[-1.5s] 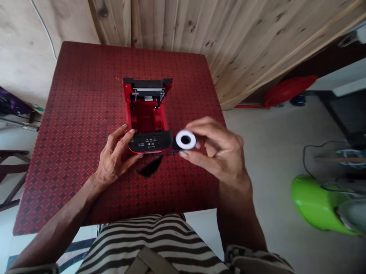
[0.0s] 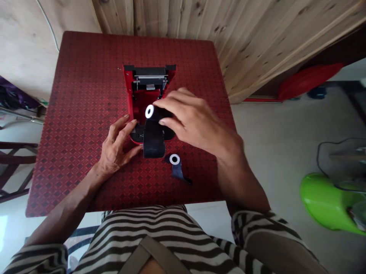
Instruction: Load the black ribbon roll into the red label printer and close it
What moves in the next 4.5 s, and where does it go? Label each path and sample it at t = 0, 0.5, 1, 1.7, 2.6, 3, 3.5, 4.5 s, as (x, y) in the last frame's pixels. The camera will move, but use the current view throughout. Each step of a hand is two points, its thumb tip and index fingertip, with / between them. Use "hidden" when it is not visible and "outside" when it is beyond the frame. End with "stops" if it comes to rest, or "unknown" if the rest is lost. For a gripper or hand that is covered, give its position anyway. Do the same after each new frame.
black ribbon roll with white core: (156, 113) (147, 117) stops
left hand: (141, 146)/(135, 121) (143, 147)/(135, 121) (138, 149)/(122, 112) (139, 113)/(147, 98) (148, 148)/(143, 117) (142, 145)/(135, 124) (141, 145)/(135, 126) (140, 145)/(132, 126)
right hand: (162, 121)/(151, 113) (141, 112)/(144, 115) (147, 129)/(143, 121) (160, 138)/(156, 139) (189, 120)/(179, 123) (174, 116)/(162, 121) (173, 119)/(166, 130) (164, 112)/(158, 110)

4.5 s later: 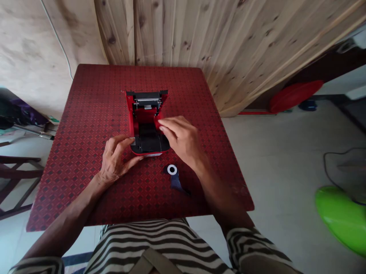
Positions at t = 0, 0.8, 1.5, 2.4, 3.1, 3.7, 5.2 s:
black ribbon roll with white core: (172, 170) (172, 170) (172, 170) (168, 177) (148, 130) stops
black ribbon roll with white core: (147, 130) (146, 126) (189, 141) stops
left hand: (141, 157)/(134, 139) (141, 157)/(135, 136) (142, 156)/(136, 135) (142, 157)/(136, 135) (142, 158)/(135, 136) (132, 146)/(119, 115) (148, 161)/(144, 132)
right hand: (161, 127)/(156, 125) (150, 128)/(146, 126) (187, 148)/(189, 140) (169, 179)/(163, 170) (150, 125)/(148, 127) (156, 143)/(141, 135) (164, 146)/(166, 135)

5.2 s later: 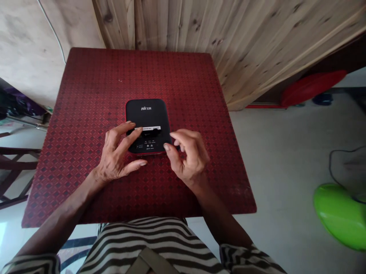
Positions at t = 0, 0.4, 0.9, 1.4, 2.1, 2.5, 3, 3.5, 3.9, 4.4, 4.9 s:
black ribbon roll with white core: (144, 125) (144, 125) (144, 125) (144, 125) (144, 125) (144, 123) (144, 123) (192, 112) (188, 116) stops
black ribbon roll with white core: (193, 139) (193, 139) (193, 139) (193, 139) (193, 139) (193, 139) (193, 139) (193, 139) (193, 139) (196, 143) (149, 124)
left hand: (145, 162)/(141, 130) (135, 155)/(131, 137) stops
right hand: (163, 146)/(166, 134) (161, 155)/(172, 127) (154, 155)/(171, 130) (155, 155)/(171, 130) (158, 123)/(151, 124) (145, 117)/(142, 122) (151, 124)/(144, 122) (188, 118)/(190, 112) (194, 126)/(197, 113) (189, 150)/(191, 139) (148, 131)/(145, 123)

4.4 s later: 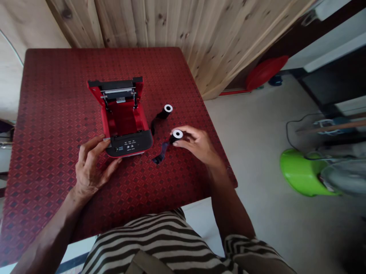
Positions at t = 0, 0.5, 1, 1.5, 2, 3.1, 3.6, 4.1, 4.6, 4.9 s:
black ribbon roll with white core: (176, 135) (127, 124) (124, 125) stops
left hand: (119, 157)/(109, 139) (118, 160)/(109, 141) (120, 160)/(108, 141) (119, 160)/(109, 141) (90, 126)/(73, 97) (131, 163)/(123, 129) (124, 160)/(109, 139) (122, 158)/(109, 141) stops
right hand: (172, 144)/(172, 133) (128, 131)/(124, 124) (124, 123)/(124, 125) (124, 125)/(122, 125) (128, 145)/(127, 148) (137, 146)/(129, 146) (159, 137)/(154, 132) unknown

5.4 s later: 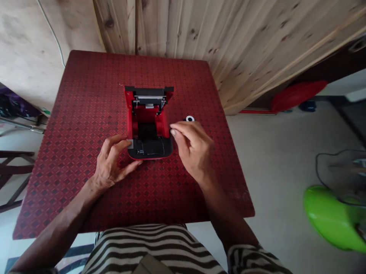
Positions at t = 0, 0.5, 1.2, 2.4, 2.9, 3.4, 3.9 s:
black ribbon roll with white core: (190, 119) (190, 119) (190, 119) (188, 122) (151, 133) (146, 128) (144, 129)
black ribbon roll with white core: (148, 131) (145, 130) (187, 136) (180, 163) stops
left hand: (140, 160)/(131, 141) (139, 161)/(132, 140) (139, 160)/(132, 140) (138, 159)/(133, 139) (139, 160)/(132, 140) (139, 161)/(132, 139) (130, 150)/(125, 132)
right hand: (172, 132)/(165, 130) (146, 124)/(141, 128) (178, 145)/(179, 131) (184, 129)/(186, 121) (157, 137)/(147, 131) (152, 126)/(144, 128) (147, 131)/(138, 128)

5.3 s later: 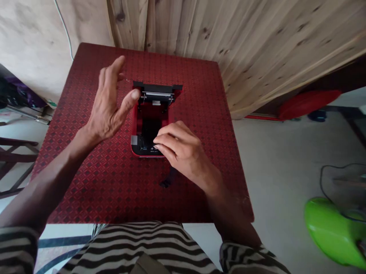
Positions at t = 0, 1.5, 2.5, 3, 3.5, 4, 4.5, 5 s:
black ribbon roll with white core: (151, 127) (151, 127) (151, 127) (151, 127) (150, 125) (149, 124) (195, 130) (191, 135)
left hand: (140, 101)/(128, 63) (144, 157)/(136, 135) (139, 155)/(136, 140) (144, 156)/(136, 138) (142, 156)/(139, 136) stops
right hand: (159, 142)/(153, 147) (181, 132)/(173, 131) (179, 135)/(168, 132) (179, 135)/(168, 131) (154, 121)/(148, 125) (153, 125)/(149, 124) (192, 138)/(192, 130) (199, 155)/(200, 145)

